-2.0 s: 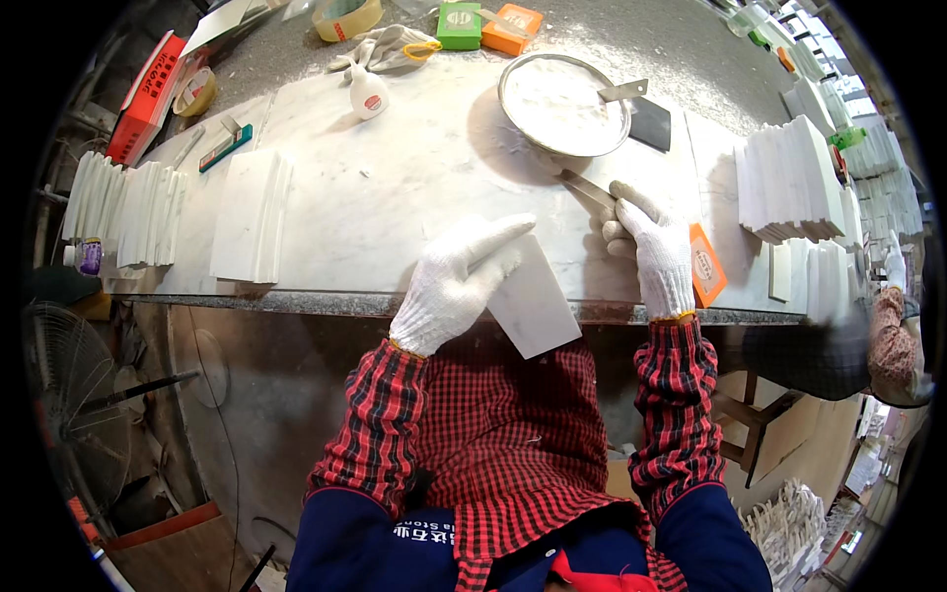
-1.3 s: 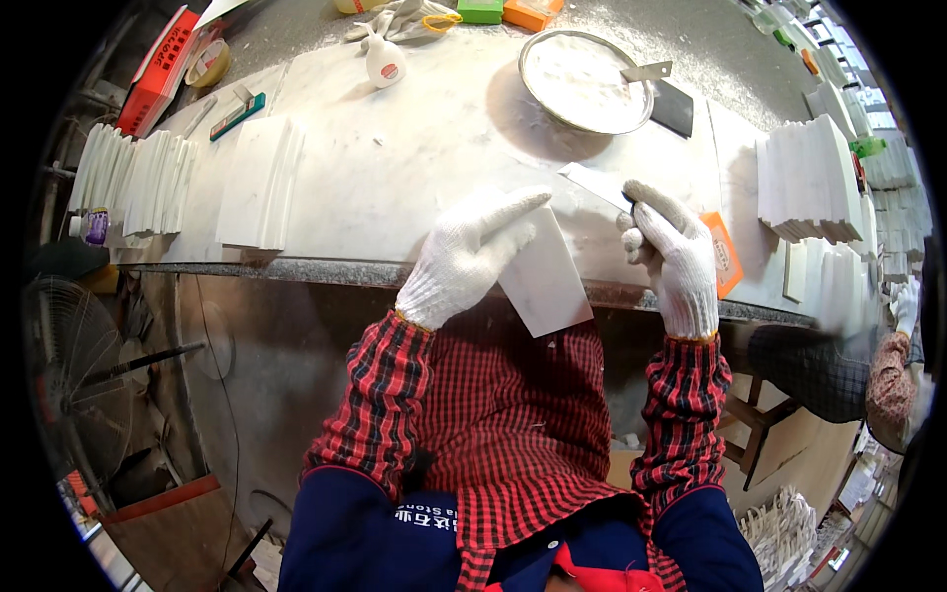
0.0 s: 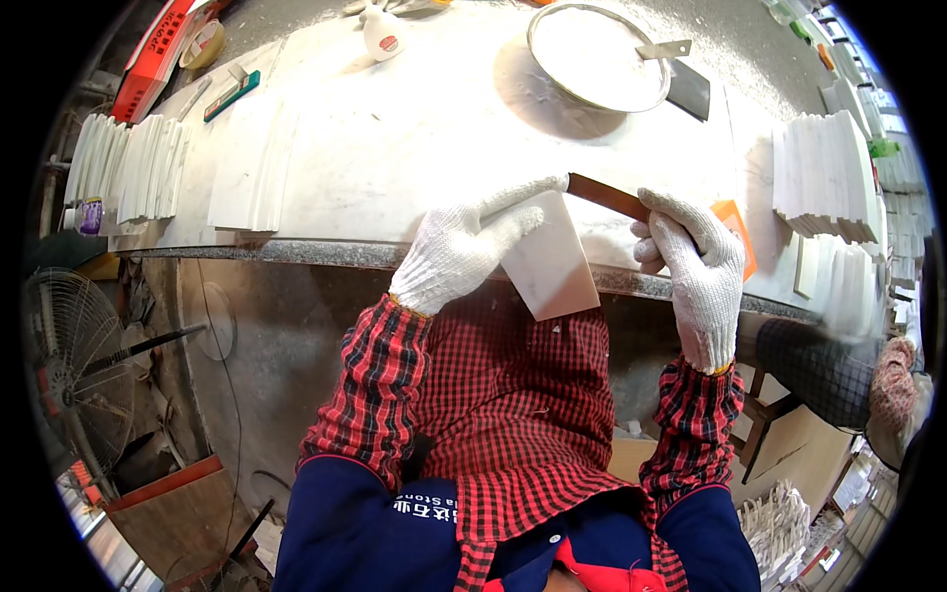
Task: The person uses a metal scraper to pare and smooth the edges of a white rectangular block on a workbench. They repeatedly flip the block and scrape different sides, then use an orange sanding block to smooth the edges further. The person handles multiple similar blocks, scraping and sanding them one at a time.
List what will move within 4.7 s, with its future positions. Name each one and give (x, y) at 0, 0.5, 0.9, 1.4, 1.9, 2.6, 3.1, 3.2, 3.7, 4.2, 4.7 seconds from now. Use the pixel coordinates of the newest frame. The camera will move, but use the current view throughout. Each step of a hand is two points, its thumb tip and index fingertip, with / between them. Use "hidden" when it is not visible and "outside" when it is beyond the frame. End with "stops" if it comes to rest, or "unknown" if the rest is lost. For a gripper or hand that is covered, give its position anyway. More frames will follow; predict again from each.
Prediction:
flat metal scraper blade: (610, 198) (611, 198) (637, 177) (654, 87) (642, 85) (629, 91) (615, 97) stops
small white glue bottle with red label: (383, 36) (383, 36) (383, 36) (383, 36) (383, 36) (393, 29) (555, 91) (650, 194) (629, 250) stops
left hand: (533, 218)/(546, 181) (534, 217)/(546, 181) (537, 215)/(547, 179) (537, 218)/(550, 181) (538, 217)/(558, 176) (545, 218)/(569, 186) (546, 215)/(570, 178) (549, 215)/(569, 178) (540, 214)/(554, 179) (536, 215)/(546, 166) (538, 216)/(545, 166)
right hand: (658, 218)/(643, 193) (660, 218)/(645, 195) (683, 200)/(669, 179) (698, 105)/(685, 83) (674, 101)/(667, 81) (396, 48)/(409, 8) (557, 88)/(560, 64) (641, 193)/(634, 155) (634, 245)/(629, 231) (641, 232)/(635, 219) (638, 231)/(632, 220)

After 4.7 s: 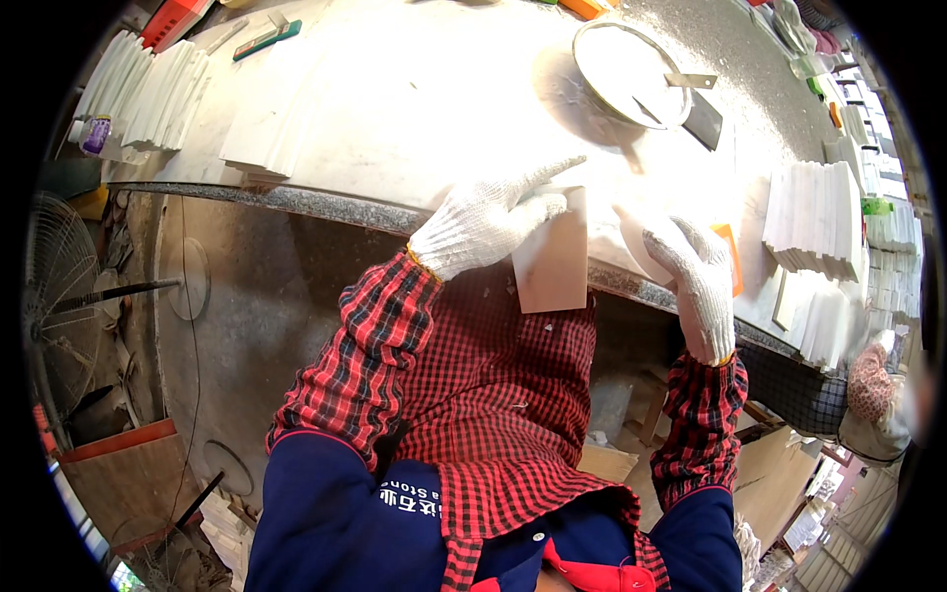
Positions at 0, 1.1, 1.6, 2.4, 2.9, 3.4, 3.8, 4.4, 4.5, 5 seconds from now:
white marble tile: (550, 253) (553, 247) (552, 249) (539, 249) (544, 250) (548, 251) (572, 219) (610, 157) (613, 154) (620, 151)
flat metal scraper blade: (648, 111) hidden hidden (645, 103) (632, 164) (617, 146) (644, 144) (691, 122) (689, 121) (699, 116)
small white glue bottle with red label: (641, 246) (601, 56) (485, 28) (465, 28) stops
left hand: (560, 206)/(572, 162) (545, 201)/(560, 138) (550, 206)/(572, 142) (540, 201)/(548, 146) (540, 205)/(551, 150) (546, 206)/(552, 146) (567, 163)/(565, 86) (609, 110)/(613, 45) (612, 108)/(616, 45) (621, 106)/(621, 47)
right hand: (650, 235)/(642, 226) (587, 70)/(587, 48) (482, 41)/(490, 22) (667, 126)/(670, 109) (662, 184)/(647, 172) (641, 155)/(623, 150) (681, 172)/(661, 161) (740, 146)/(718, 130) (737, 145)/(717, 129) (746, 147)/(732, 125)

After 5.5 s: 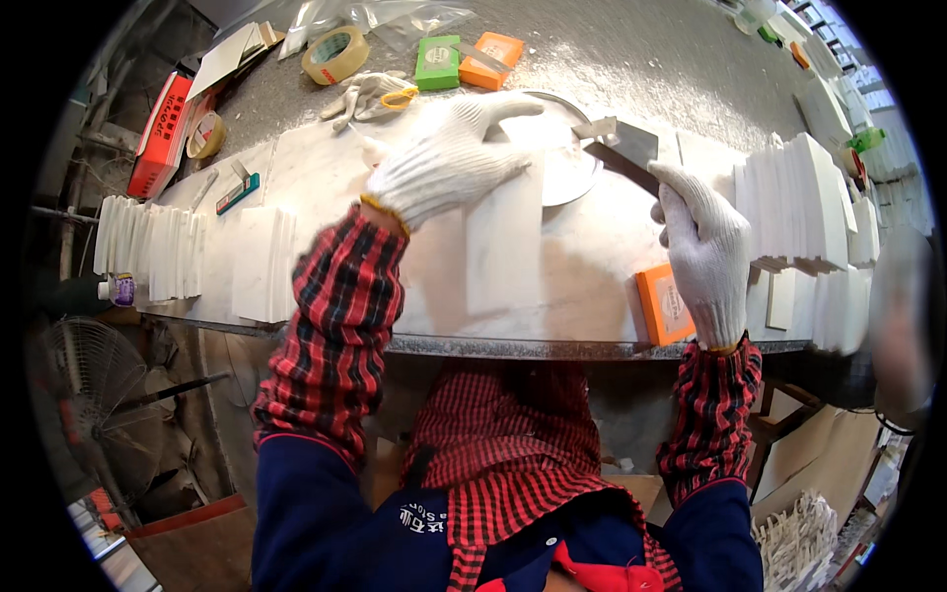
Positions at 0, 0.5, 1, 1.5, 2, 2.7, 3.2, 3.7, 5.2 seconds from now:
white marble tile: (505, 237) (398, 313) (400, 298) (404, 300) (425, 281) (427, 293) (427, 299) (422, 284) (390, 260)
flat metal scraper blade: (621, 166) (589, 281) (500, 298) (512, 254) (524, 211) (480, 267) (476, 281) hidden (437, 262)
left hand: (520, 157)/(525, 107) (429, 248)/(443, 207) (415, 242)/(418, 202) (427, 287)/(395, 248) (428, 317)/(423, 244) (446, 305)/(454, 268) (448, 304)/(457, 276) (441, 343)/(417, 291) (392, 310)/(381, 294)
right hand: (666, 193)/(657, 168) (627, 302)/(616, 282) (536, 303)/(539, 293) (543, 224)/(549, 220) (549, 229)/(550, 221) (504, 277)/(504, 261) (497, 300)/(497, 280) (567, 336)/(571, 303) (453, 294)/(445, 298)

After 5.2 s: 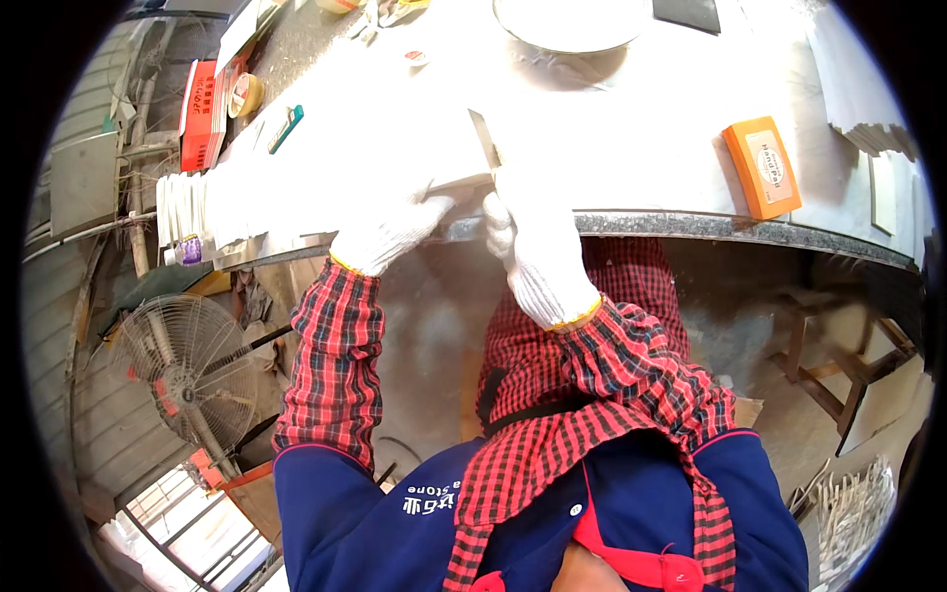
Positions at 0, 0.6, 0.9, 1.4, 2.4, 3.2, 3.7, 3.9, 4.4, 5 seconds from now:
white marble tile: (441, 152) (434, 158) (430, 159) (430, 160) (461, 154) (477, 157) (466, 160) (471, 159) (509, 203) (583, 178)
flat metal scraper blade: (484, 139) (480, 147) (477, 150) (474, 149) (543, 147) (473, 159) (463, 153) (544, 205) (669, 142) hidden
left hand: (450, 204)/(438, 190) (450, 204)/(437, 197) (447, 208)/(435, 200) (443, 202)/(434, 194) (474, 184)/(449, 167) (472, 191)/(450, 166) (475, 194)/(450, 167) (473, 193)/(444, 161) (518, 193)/(496, 139) (609, 183)/(581, 120)
right hand: (507, 172)/(500, 178) (501, 180)/(485, 176) (505, 177)/(485, 164) (499, 178)/(484, 164) (598, 144)/(586, 158) (515, 128)/(512, 118) (515, 122)/(530, 111) (609, 182)/(621, 149) (717, 139)/(712, 125) (679, 84)/(702, 49)

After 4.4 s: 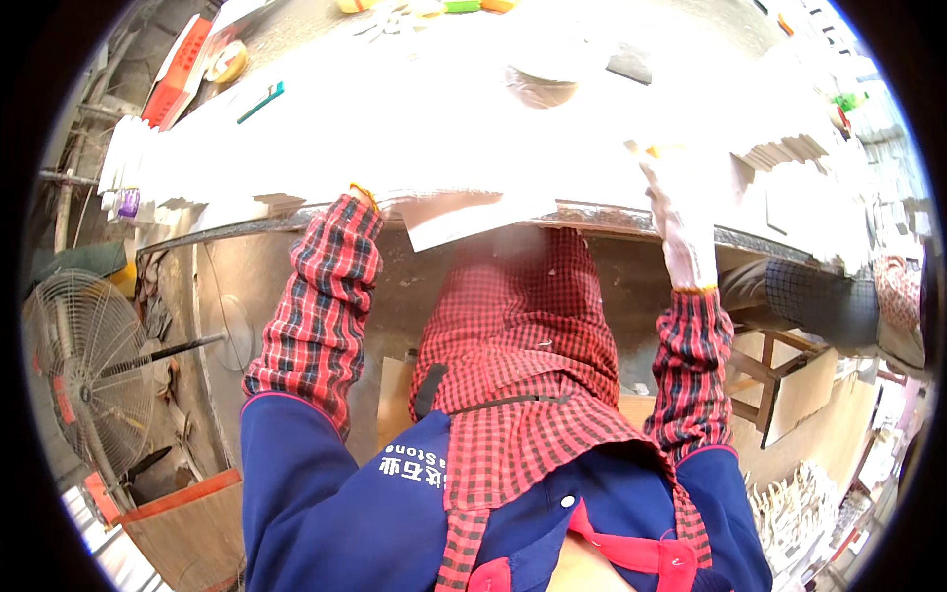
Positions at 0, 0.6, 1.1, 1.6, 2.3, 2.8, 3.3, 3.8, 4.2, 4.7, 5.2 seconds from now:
white marble tile: (473, 204) (546, 189) (564, 198) (653, 238) (651, 246) (650, 251) (646, 258) (638, 248) (634, 250) (613, 255) (601, 260)
flat metal scraper blade: (636, 154) hidden hidden (577, 62) stops
orange sanding block: (656, 152) (656, 152) (684, 178) (702, 298) (688, 273) (669, 298) (677, 289) (661, 301) (655, 300) (671, 305) (638, 309)
left hand: (487, 194)/(471, 148) (571, 192)/(550, 144) (559, 228)/(578, 151) (622, 247)/(672, 214) (629, 239)/(683, 223) (620, 234)/(682, 227) (613, 236)/(678, 234) (614, 237)/(667, 224) (606, 237)/(669, 227) (599, 227)/(652, 237) (598, 219)/(656, 230)
right hand: (659, 169)/(654, 161) (633, 128)/(655, 105) (671, 190)/(705, 166) (716, 301)/(715, 281) (688, 276)/(700, 267) (678, 298)/(690, 286) (684, 286)/(691, 274) (667, 300)/(686, 288) (673, 291)/(681, 276) (690, 301)/(691, 278) (639, 299)/(646, 268)

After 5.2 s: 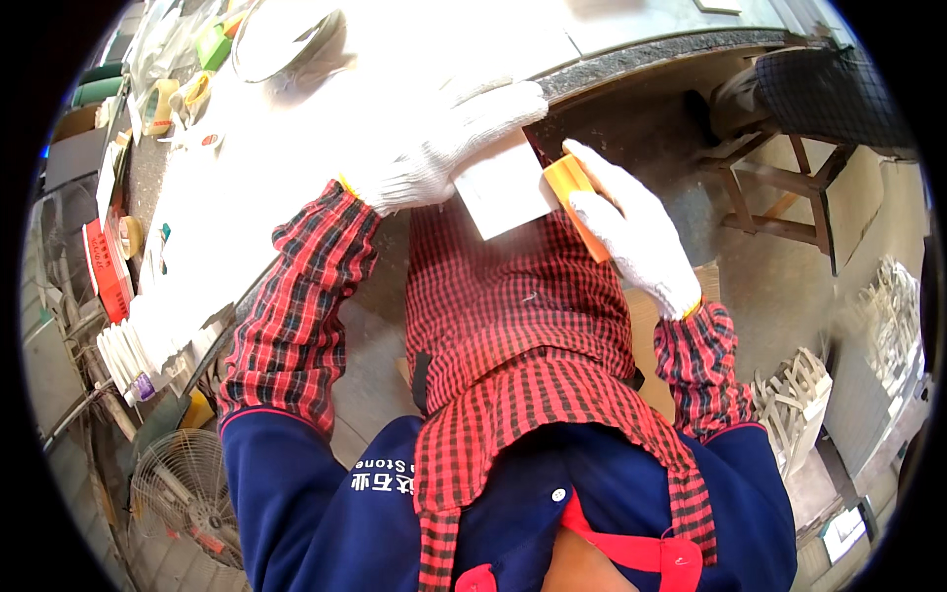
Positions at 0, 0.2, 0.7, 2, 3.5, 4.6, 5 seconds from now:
white marble tile: (499, 178) (508, 182) (503, 183) (356, 217) (453, 136) (426, 176) (401, 176)
orange sanding block: (582, 204) (563, 169) (592, 182) (511, 4) outside stops
left hand: (473, 133)/(538, 103) (480, 130)/(546, 105) (468, 140)/(544, 111) (325, 191)/(372, 116) (458, 183)/(389, 141) (355, 155)/(371, 122) (344, 158)/(338, 131)
right hand: (576, 191)/(575, 146) (565, 164)/(563, 132) (595, 169)/(596, 136) (497, 6)/outside (507, 129)/(452, 129) (488, 172)/(474, 204) (503, 204)/(502, 179)

